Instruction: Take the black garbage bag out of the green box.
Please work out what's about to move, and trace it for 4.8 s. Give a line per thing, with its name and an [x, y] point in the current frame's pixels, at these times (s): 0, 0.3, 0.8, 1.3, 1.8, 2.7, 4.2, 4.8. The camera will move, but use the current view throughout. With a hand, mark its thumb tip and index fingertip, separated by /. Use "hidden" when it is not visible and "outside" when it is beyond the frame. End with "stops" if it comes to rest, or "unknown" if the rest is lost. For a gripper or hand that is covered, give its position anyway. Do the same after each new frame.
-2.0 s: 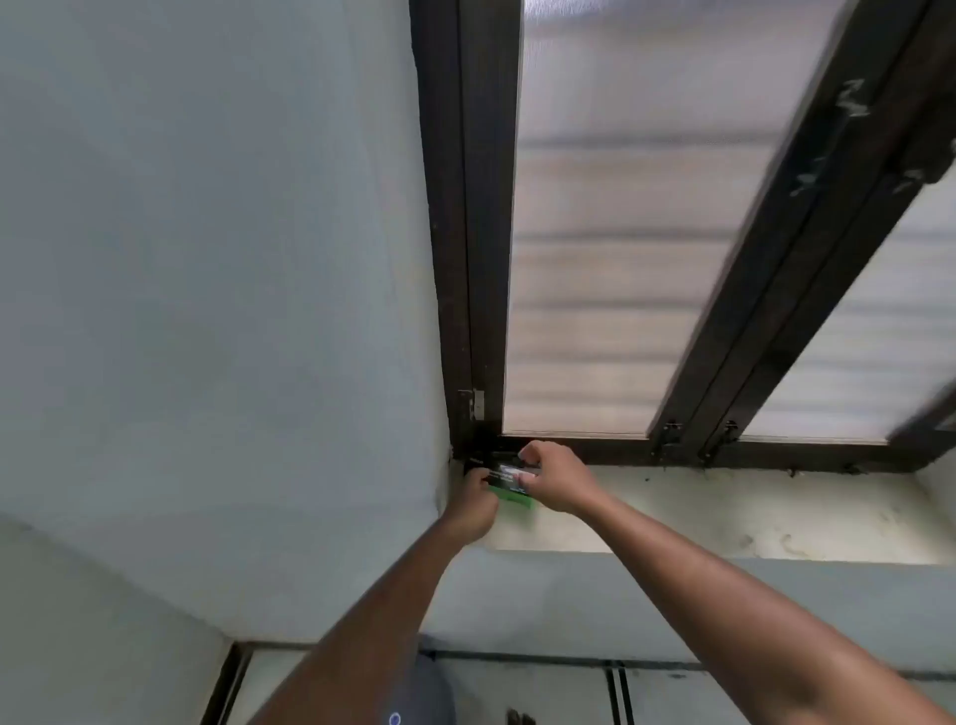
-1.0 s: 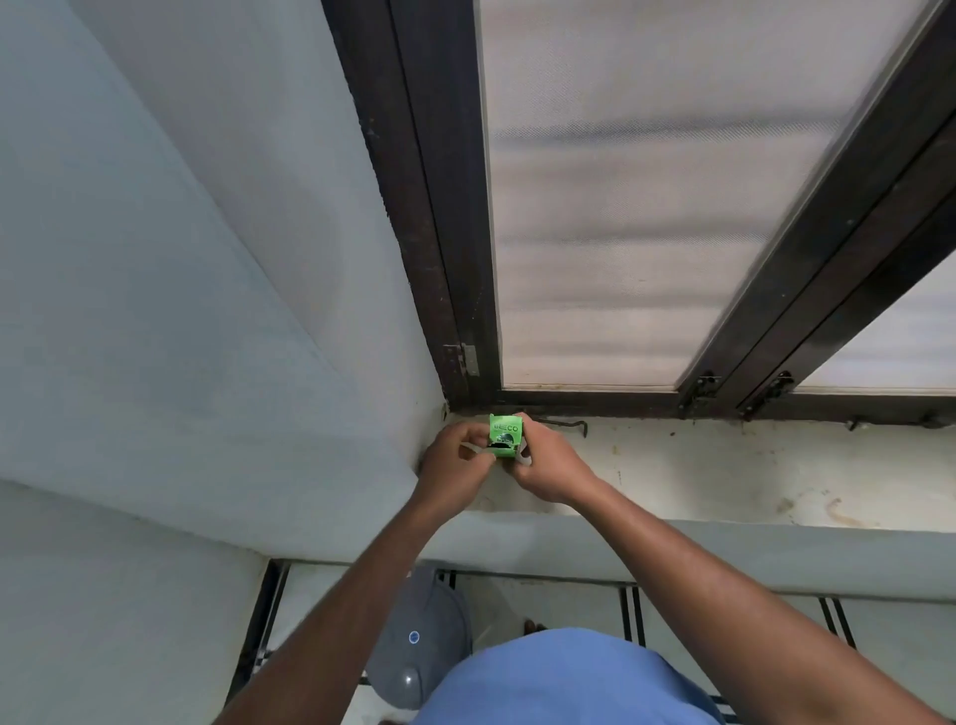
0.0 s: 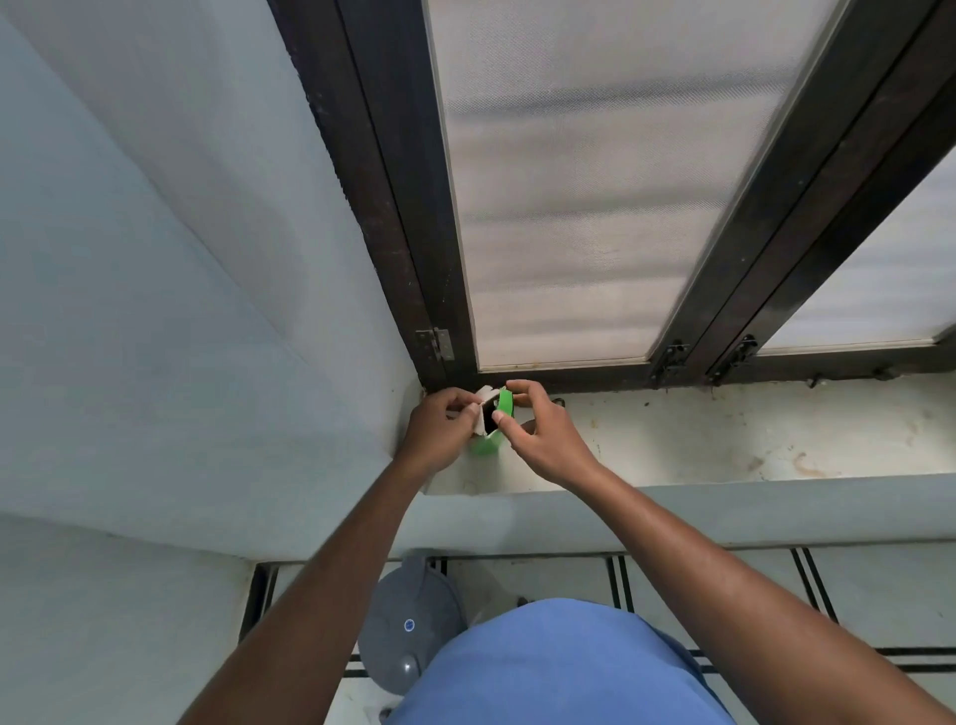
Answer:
green cardboard box: [493, 420] [493, 428] [500, 434] [496, 440] [499, 424] [459, 454] [459, 454] hidden
roll of black garbage bags: [491, 413] [503, 411] [502, 423] [492, 419] [471, 412] [484, 455] [488, 439] [491, 438]
black garbage bag: hidden hidden hidden hidden hidden hidden [550, 472] [565, 457]
left hand: [473, 404]/[483, 402] [488, 417]/[485, 417] [483, 431]/[488, 419] [497, 418]/[480, 408] [455, 397]/[445, 394] [472, 406]/[491, 429] [504, 424]/[501, 415] [492, 414]/[513, 418]
right hand: [496, 412]/[507, 382] [517, 400]/[514, 373] [491, 448]/[493, 411] [479, 451]/[485, 411] [486, 446]/[508, 397] [495, 432]/[481, 436] [593, 386]/[605, 366] [514, 418]/[540, 425]

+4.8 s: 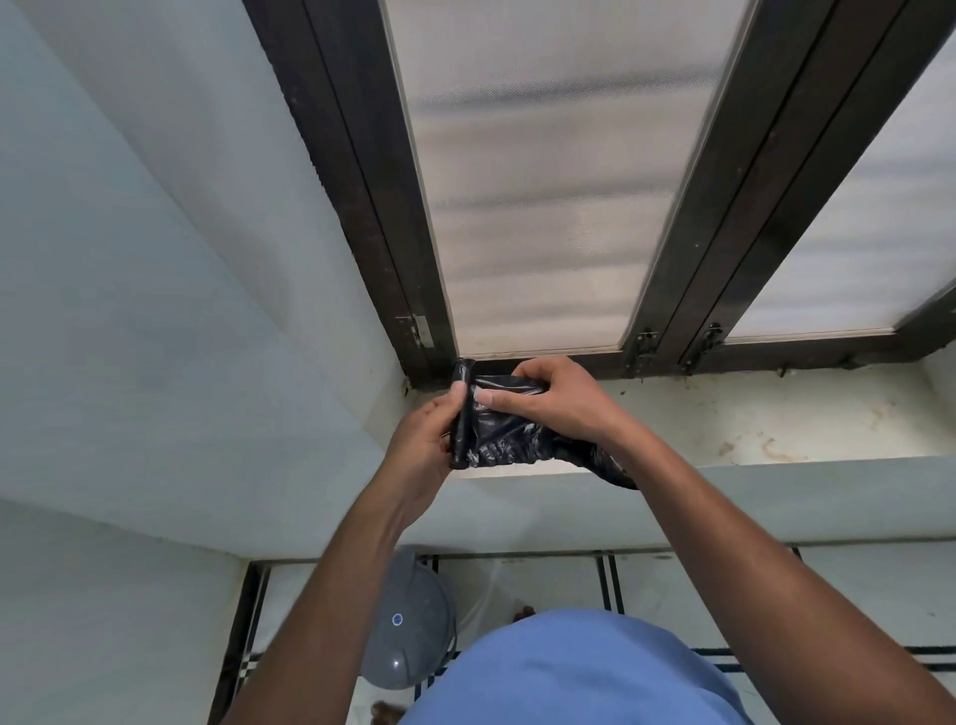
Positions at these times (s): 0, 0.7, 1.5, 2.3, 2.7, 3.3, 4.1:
roll of black garbage bags: [462, 414] [432, 415] [437, 391] [435, 397] [435, 402] [432, 421] [414, 423]
black garbage bag: [530, 431] [533, 419] [517, 395] [506, 396] [535, 406] [501, 423] [513, 432]
left hand: [462, 390]/[484, 396] [468, 394]/[465, 392] [433, 373]/[456, 364] [450, 396]/[446, 390] [452, 408]/[449, 391] [442, 406]/[452, 401] [411, 410]/[431, 420]
right hand: [480, 391]/[508, 402] [490, 393]/[538, 379] [457, 364]/[481, 381] [481, 386]/[524, 379] [492, 386]/[540, 386] [465, 405]/[499, 405] [496, 392]/[507, 396]

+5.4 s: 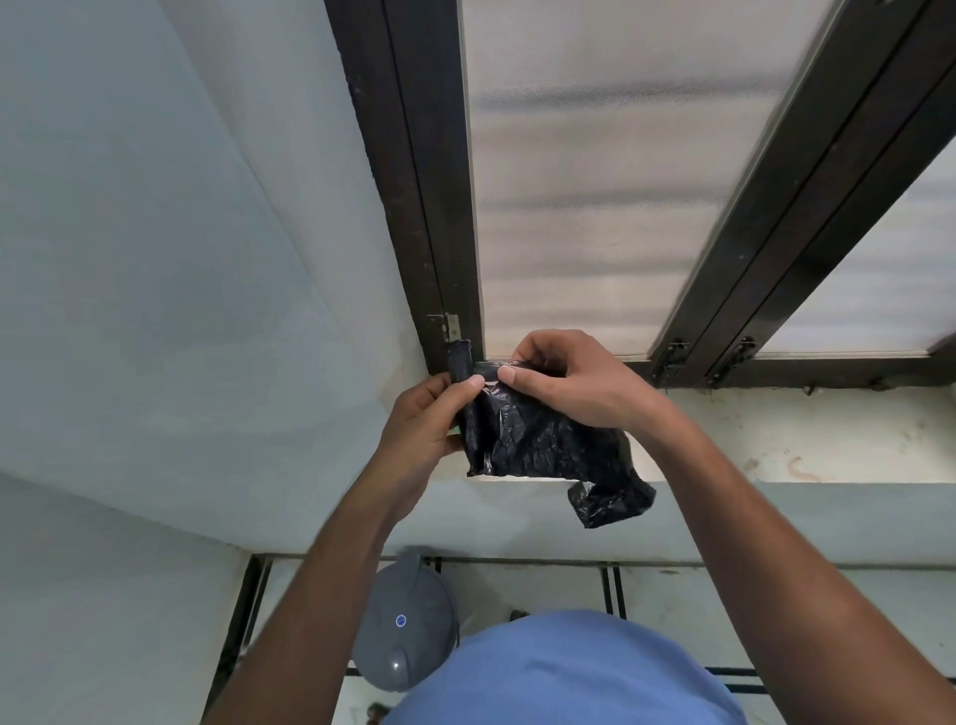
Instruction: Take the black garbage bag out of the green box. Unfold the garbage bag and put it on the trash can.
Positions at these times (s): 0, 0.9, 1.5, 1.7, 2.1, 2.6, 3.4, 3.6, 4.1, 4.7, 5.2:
green cardboard box: hidden hidden [526, 414] [526, 414] [526, 414] [526, 414] [526, 414] [526, 414] [526, 414] [515, 412] [503, 390]
roll of black garbage bags: [468, 405] [479, 409] [469, 411] [476, 406] [487, 393] [517, 404] [505, 417] [503, 404] [506, 393] [477, 412] [448, 374]
black garbage bag: [556, 442] [584, 447] [604, 452] [604, 459] [601, 474] [650, 566] stops
left hand: [475, 378]/[489, 380] [492, 381]/[496, 383] [467, 384]/[479, 385] [468, 397]/[482, 389] [487, 401]/[482, 394] [493, 423]/[496, 415] [501, 434]/[504, 411] [489, 429]/[491, 398] [537, 402]/[506, 391] [465, 403]/[453, 375] [420, 382]/[412, 349]
right hand: [502, 368]/[520, 381] [519, 389]/[536, 403] [561, 351]/[570, 379] [568, 355]/[576, 378] [572, 374]/[625, 347] [528, 406]/[528, 393] [548, 408]/[543, 404] [550, 413]/[543, 402] [539, 431]/[529, 415] [531, 400]/[530, 395] [501, 413]/[499, 383]

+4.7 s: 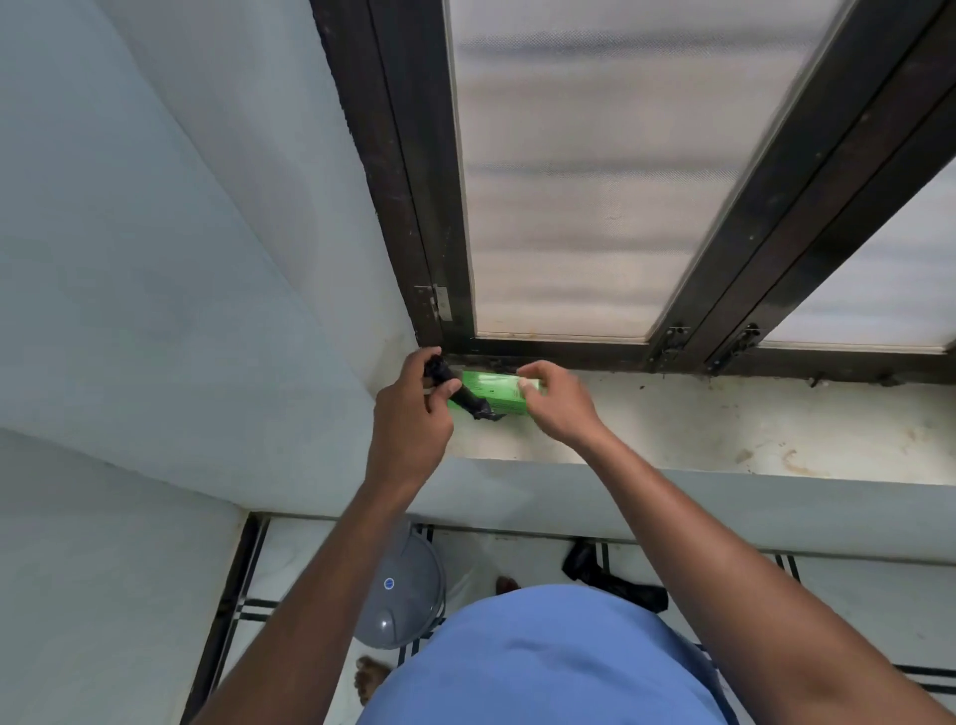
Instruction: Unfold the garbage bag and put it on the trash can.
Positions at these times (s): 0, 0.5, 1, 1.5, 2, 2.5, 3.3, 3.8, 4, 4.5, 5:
green cardboard box: [497, 393] [487, 370] [501, 389] [497, 389] [495, 387] [492, 384] [489, 383] [489, 394] [487, 397] stops
roll of black garbage bags: [460, 390] [428, 350] [488, 369] [474, 363] [479, 364] [479, 358] [479, 361] hidden hidden hidden hidden
left hand: [447, 380]/[436, 351] [397, 358]/[391, 322] [467, 372]/[477, 341] [449, 363]/[453, 315] [464, 372]/[469, 334] [466, 376]/[443, 372] [455, 361]/[454, 359] [456, 353]/[455, 358] [461, 353]/[470, 360] [477, 377]/[478, 367] [504, 402]/[478, 370]
right hand: [520, 379]/[520, 373] [489, 391]/[489, 359] [492, 405]/[503, 368] [489, 406]/[499, 368] [486, 404]/[498, 366] [489, 401]/[497, 356] [474, 398]/[490, 360] [477, 396]/[489, 362] [485, 379]/[489, 362] [498, 371]/[509, 346] [488, 374]/[499, 378]

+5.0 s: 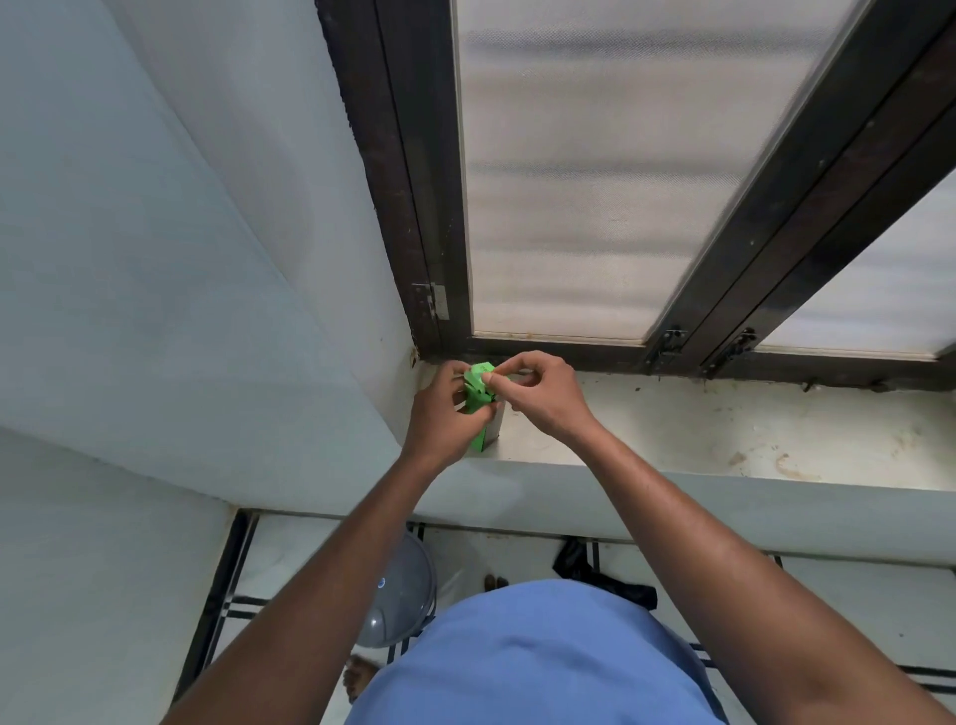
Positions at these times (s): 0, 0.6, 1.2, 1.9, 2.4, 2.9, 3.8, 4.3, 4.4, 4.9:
green cardboard box: [481, 401] [489, 402] [461, 400] [460, 410] stops
black garbage bag: [600, 577] [600, 577] [600, 577] [600, 577] [600, 577] [587, 588] [537, 615] [514, 622] [502, 647] outside
left hand: [501, 403]/[475, 370] [507, 417]/[487, 371] [458, 412]/[448, 424] [473, 583]/[474, 576] [528, 614]/[529, 604] [545, 607]/[549, 602] [505, 615]/[507, 615] [492, 600]/[493, 616] [481, 591]/[486, 613] [362, 703]/[356, 695]
right hand: [485, 374]/[496, 379] [492, 404]/[495, 372] [480, 418]/[494, 369] [490, 582]/[486, 582] [536, 608]/[533, 611] [577, 594]/[598, 577] [521, 636]/[525, 633] [517, 602]/[521, 628] [504, 598]/[507, 620] outside/[401, 669]

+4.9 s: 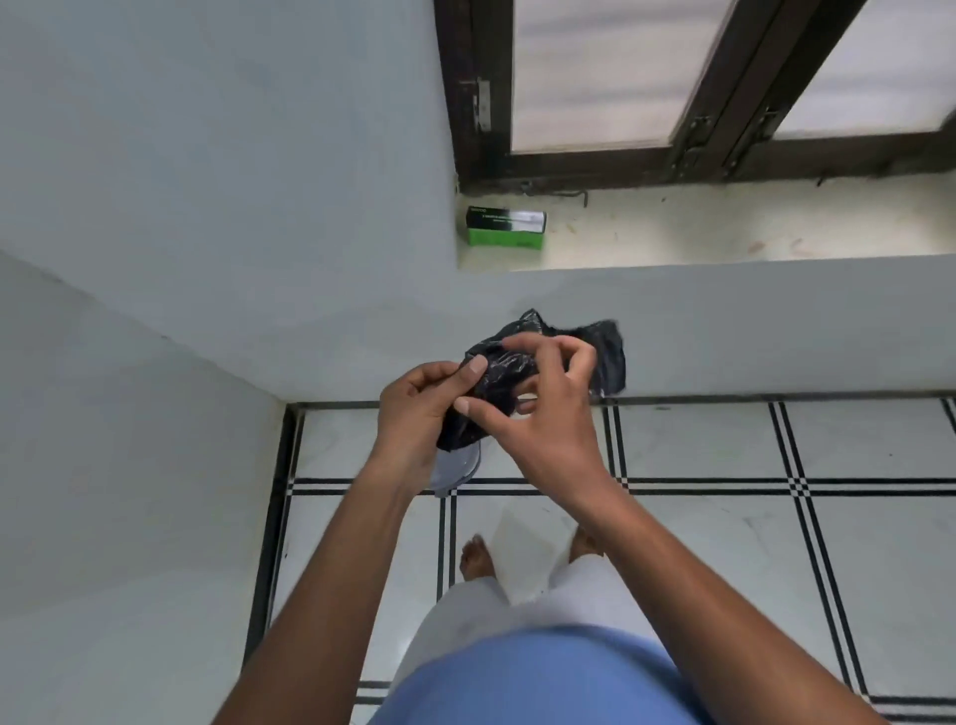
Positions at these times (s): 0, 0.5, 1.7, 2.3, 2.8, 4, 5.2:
black garbage bag: [515, 371] [478, 395] [437, 447] [435, 398] [404, 399] [441, 411] [485, 406]
left hand: [481, 367]/[470, 376] [467, 375]/[463, 365] [424, 370]/[428, 374] [349, 369]/[390, 362] [287, 341]/[310, 348] [400, 369]/[424, 378] [421, 400]/[431, 394]
right hand: [462, 403]/[508, 339] [457, 396]/[472, 389] [451, 431]/[461, 350] [532, 351]/[488, 356] [541, 352]/[528, 363] [469, 420]/[541, 348] [514, 359]/[526, 421]

